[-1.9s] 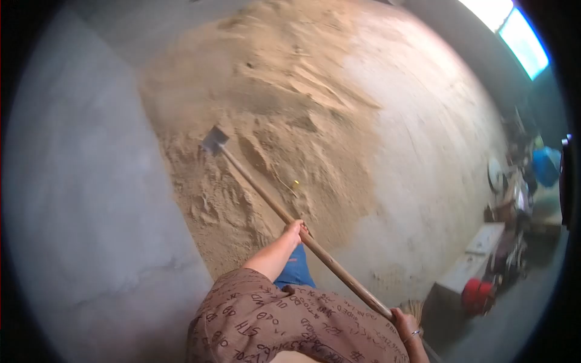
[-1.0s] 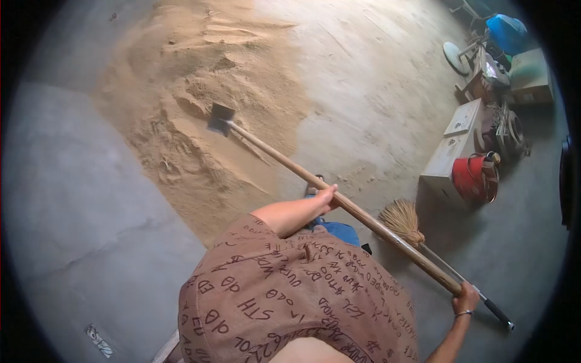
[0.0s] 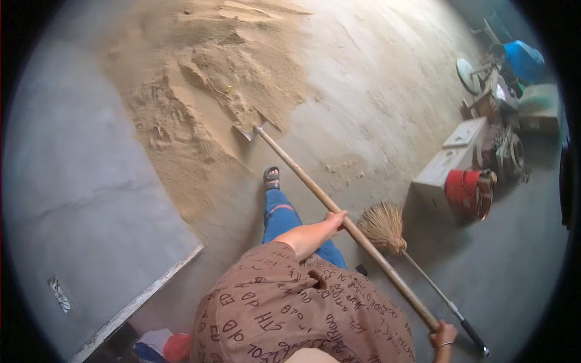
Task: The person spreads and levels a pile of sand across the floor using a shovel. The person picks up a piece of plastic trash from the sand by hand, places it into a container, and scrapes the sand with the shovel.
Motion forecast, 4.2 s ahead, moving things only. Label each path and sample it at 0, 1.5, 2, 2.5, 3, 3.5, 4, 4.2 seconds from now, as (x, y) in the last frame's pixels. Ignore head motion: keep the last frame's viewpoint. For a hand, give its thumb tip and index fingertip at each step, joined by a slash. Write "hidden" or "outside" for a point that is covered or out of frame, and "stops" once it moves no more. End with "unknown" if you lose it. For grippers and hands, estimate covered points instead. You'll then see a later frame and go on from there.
long wooden-handled shovel: (338, 212) (217, 77) (149, 14) (176, 33) (235, 98) (325, 110) (381, 132) (398, 163)
left hand: (346, 212)/(344, 216) (233, 86)/(234, 88) (157, 22)/(158, 24) (187, 41)/(186, 43) (233, 90)/(235, 95) (315, 107)/(315, 111) (382, 137)/(379, 141) (406, 169)/(402, 174)
right hand: (435, 334)/(440, 328) (314, 139)/(313, 127) (155, 10)/(162, 4) (206, 25)/(204, 19) (346, 218)/(347, 212) (427, 247)/(433, 239) (465, 283)/(470, 274) (481, 299)/(485, 292)

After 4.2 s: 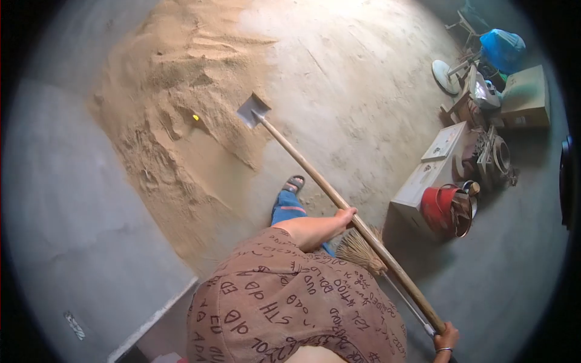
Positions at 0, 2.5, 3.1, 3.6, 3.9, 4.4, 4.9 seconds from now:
long wooden-handled shovel: (344, 208) (170, 73) (148, 47) (154, 52) (157, 65) (164, 90) (148, 100)
left hand: (356, 210)/(355, 214) (171, 67)/(170, 69) (160, 53)/(161, 54) outside outside (123, 16)/(125, 6) (107, 89)/(108, 78)

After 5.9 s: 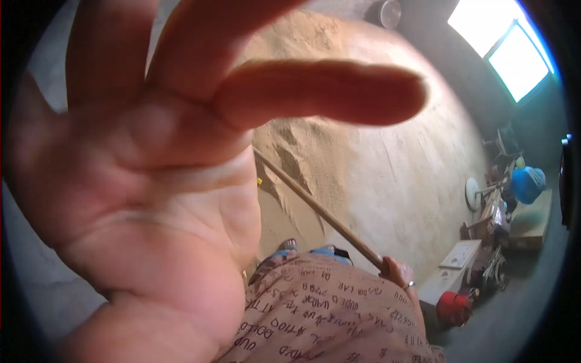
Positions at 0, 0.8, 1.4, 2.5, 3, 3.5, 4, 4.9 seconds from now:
long wooden-handled shovel: (304, 194) (316, 206) (319, 191) (321, 209) (319, 220) (364, 284) (390, 333) (395, 334)
left hand: (303, 244)/(289, 105) (336, 277)/(332, 70) (343, 235)/(353, 219) (336, 254)/(341, 246) (307, 199)/(305, 204) (364, 261)/(364, 267) (395, 334)/(389, 337) (399, 339)/(397, 345)
right hand: (383, 273)/(385, 259) (382, 275)/(385, 259) (389, 261)/(379, 258) (376, 287)/(366, 284) (373, 297)/(377, 294) outside outside unknown

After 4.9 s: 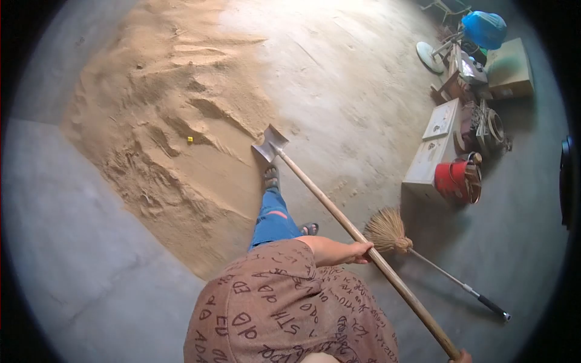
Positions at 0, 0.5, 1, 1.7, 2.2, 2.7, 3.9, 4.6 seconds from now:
long wooden-handled shovel: (360, 240) (290, 166) (273, 124) (390, 225) (316, 121) (278, 42) (297, 34) outside
left hand: (372, 245)/(374, 252) (294, 162)/(293, 168) (262, 113)/(264, 119) (399, 232)/(396, 235) (310, 121)/(308, 126) (262, 45)/(264, 48) (302, 42)/(300, 46) outside
right hand: (452, 361)/(459, 354) (400, 291)/(404, 285) (394, 239)/(395, 230) (478, 324)/(481, 320) (421, 220)/(426, 216) (402, 104)/(400, 91) (413, 49)/(413, 45) (359, 1)/outside

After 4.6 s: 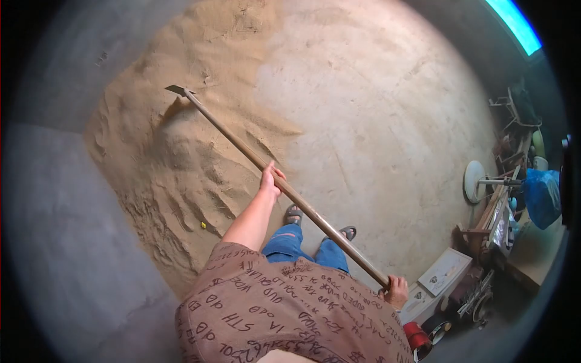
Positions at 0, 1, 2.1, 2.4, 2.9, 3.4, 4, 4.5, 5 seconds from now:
long wooden-handled shovel: (281, 184) (355, 209) (298, 130) (384, 183) (397, 191) (291, 105) (273, 79) (317, 56) (326, 55)
left hand: (273, 162)/(274, 169) (357, 205)/(356, 210) (293, 120)/(296, 126) (387, 182)/(386, 187) (405, 193)/(404, 198) (296, 112)/(296, 115) (272, 84)/(271, 87) (321, 67)/(323, 69) (338, 65)/(339, 69)
right hand: (387, 287)/(392, 280) (454, 303)/(458, 297) (422, 240)/(424, 230) (484, 285)/(489, 278) (511, 281)/(513, 276) (425, 168)/(426, 168) (398, 121)/(397, 122) (450, 67)/(450, 63) (459, 50)/(459, 48)

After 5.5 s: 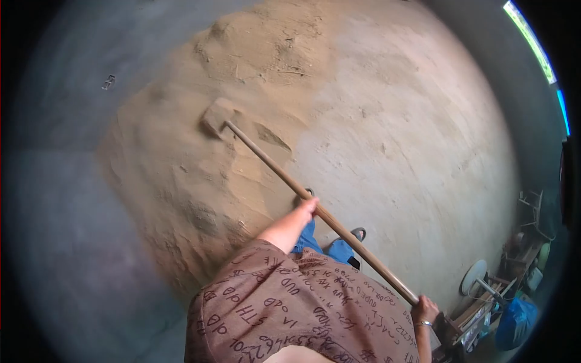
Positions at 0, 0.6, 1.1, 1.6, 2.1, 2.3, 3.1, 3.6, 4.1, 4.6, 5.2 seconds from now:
long wooden-handled shovel: (316, 208) (347, 219) (403, 255) (328, 203) (305, 163) (378, 210) (378, 191) (307, 124) (407, 216) (341, 219) (251, 169)
left hand: (318, 198)/(317, 200) (349, 208)/(350, 211) (409, 252)/(408, 255) (333, 198)/(333, 199) (292, 141)/(295, 147) (380, 204)/(380, 207) (380, 190)/(379, 193) (288, 109)/(288, 114) (409, 210)/(408, 214) (345, 213)/(345, 216) (242, 150)/(243, 153)
right hand: (421, 302)/(421, 303) (457, 309)/(460, 305) (474, 350)/(479, 350) (427, 308)/(428, 307) (429, 268)/(429, 269) (470, 317)/(472, 316) (466, 300)/(468, 301) (445, 225)/(446, 226) (517, 291)/(519, 292) (465, 292)/(467, 294) (387, 254)/(387, 252)

